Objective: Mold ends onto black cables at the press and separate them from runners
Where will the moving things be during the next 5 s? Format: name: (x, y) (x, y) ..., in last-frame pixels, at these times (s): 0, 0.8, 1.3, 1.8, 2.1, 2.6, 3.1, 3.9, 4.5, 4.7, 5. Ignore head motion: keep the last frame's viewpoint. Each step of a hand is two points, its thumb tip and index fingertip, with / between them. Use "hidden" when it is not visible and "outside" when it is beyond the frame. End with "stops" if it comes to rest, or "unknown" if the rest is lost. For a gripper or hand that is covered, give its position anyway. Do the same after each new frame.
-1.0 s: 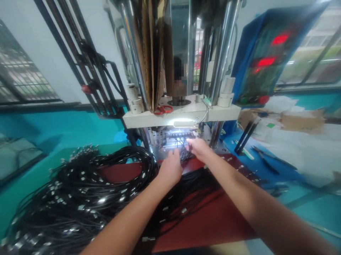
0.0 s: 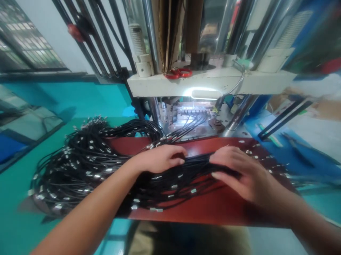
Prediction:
small bunch of black cables: hidden hidden hidden hidden hidden hidden (203, 179) (202, 169) (208, 169) stops
large bundle of black cables with metal tips: (178, 177) (175, 179) (177, 184) (167, 185) (171, 186) (175, 185) (171, 187) stops
left hand: (183, 162)/(189, 158) (175, 161)/(180, 162) (174, 160)/(177, 164) (175, 160)/(179, 164) (173, 164)/(177, 168) (175, 170)/(180, 168) (191, 204)/(202, 182) (206, 176)/(206, 181) (207, 175)/(205, 181) (208, 177)/(205, 182) (207, 172)/(204, 179)
right hand: (216, 175)/(209, 166) (190, 163)/(196, 161) (202, 174)/(201, 168) (176, 224)/(170, 189) (209, 200)/(193, 189) (215, 200)/(205, 198) (227, 185)/(214, 187) (212, 171)/(212, 172) (217, 167)/(218, 168) (218, 165)/(220, 168) (219, 166)/(221, 168)

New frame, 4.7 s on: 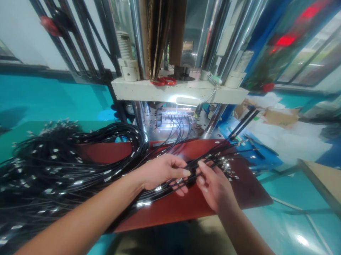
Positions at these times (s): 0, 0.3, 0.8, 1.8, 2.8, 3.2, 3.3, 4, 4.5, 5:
small bunch of black cables: (193, 168) (193, 166) (199, 174) (209, 189) (198, 193) (193, 197) (195, 198) (192, 196) (193, 191) (196, 194)
slotted metal jig bar: hidden hidden hidden hidden hidden hidden (181, 141) (219, 175) (208, 173) (206, 173)
left hand: (193, 173)/(190, 179) (192, 169)/(190, 176) (199, 195)/(194, 198) (223, 182)/(227, 185) (206, 177)/(204, 176) (205, 194)/(203, 196) (205, 192)/(203, 196) (206, 197)/(202, 194) (211, 191)/(207, 199) (213, 197)/(212, 209)
right hand: (201, 163)/(202, 165) (201, 163)/(203, 165) (217, 155)/(212, 159) (237, 147)/(226, 126) (187, 225)/(172, 226) (194, 143)/(191, 138) (187, 143)/(187, 140) (226, 176)/(216, 169) (220, 176)/(207, 166) (218, 178)/(206, 169)

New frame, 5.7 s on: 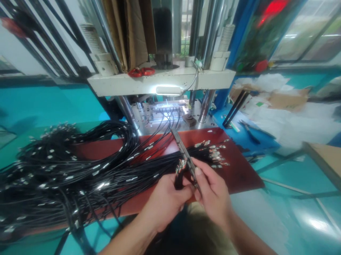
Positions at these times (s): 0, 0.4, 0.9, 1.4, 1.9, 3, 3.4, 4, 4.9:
small bunch of black cables: (180, 181) (170, 178) (168, 180) (173, 181) (174, 181) (172, 182) (172, 182) (168, 184) (174, 187)
left hand: (196, 185)/(195, 195) (180, 171)/(182, 170) (183, 174)/(182, 178) (193, 178)/(187, 189) (192, 179)/(186, 191) (189, 175)/(186, 186) (189, 178)/(184, 188) (175, 169)/(174, 172) (187, 171)/(183, 181)

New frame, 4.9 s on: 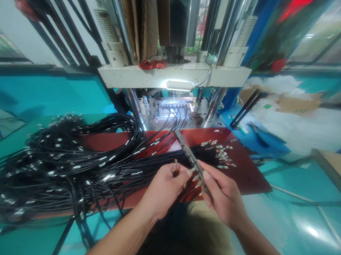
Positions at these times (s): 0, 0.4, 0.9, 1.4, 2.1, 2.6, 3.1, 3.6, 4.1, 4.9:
slotted metal jig bar: (193, 161) (199, 164) (198, 165) (198, 166) (195, 168) (196, 168) (193, 171) (192, 170) (194, 169) (197, 168)
left hand: (194, 169)/(189, 178) (182, 163)/(182, 170) (183, 162)/(184, 167) (193, 168)/(187, 177) (193, 168)/(187, 177) (185, 163)/(183, 173) (189, 168)/(182, 178) (187, 166)/(184, 176) (177, 159)/(173, 174) (181, 160)/(177, 173)
right hand: (204, 172)/(197, 163) (212, 169)/(201, 162) (213, 170)/(200, 164) (210, 172)/(200, 164) (207, 177)/(197, 167) (208, 174)/(199, 166) (206, 178)/(196, 170) (206, 180)/(196, 168) unknown

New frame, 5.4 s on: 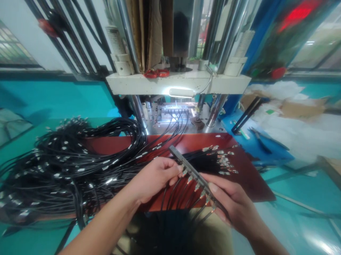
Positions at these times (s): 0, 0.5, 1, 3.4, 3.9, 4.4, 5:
small bunch of black cables: (175, 127) (175, 127) (175, 127) (193, 131) (143, 126) (110, 123) hidden
small bunch of black cables: (184, 193) (185, 196) (189, 192) hidden (186, 170) stops
slotted metal jig bar: (175, 111) (175, 111) (175, 111) hidden (178, 123) (184, 131) (182, 129)
slotted metal jig bar: (196, 177) (196, 176) (202, 170) (206, 144) stops
left hand: (185, 166)/(180, 180) (188, 172)/(182, 181) (185, 155)/(179, 160) (199, 144)/(197, 142) unknown
right hand: (208, 183)/(197, 176) (208, 183)/(197, 175) (214, 172)/(201, 168) unknown

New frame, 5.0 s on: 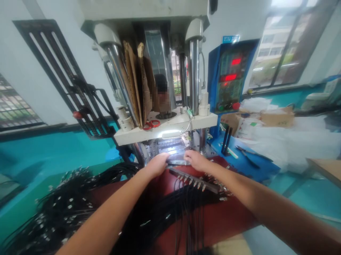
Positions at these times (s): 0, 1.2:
slotted metal jig bar: (178, 162) (191, 161)
slotted metal jig bar: (194, 179) (206, 178)
left hand: (167, 165)/(170, 160) (171, 173)/(175, 168)
right hand: (182, 159)/(185, 161) outside

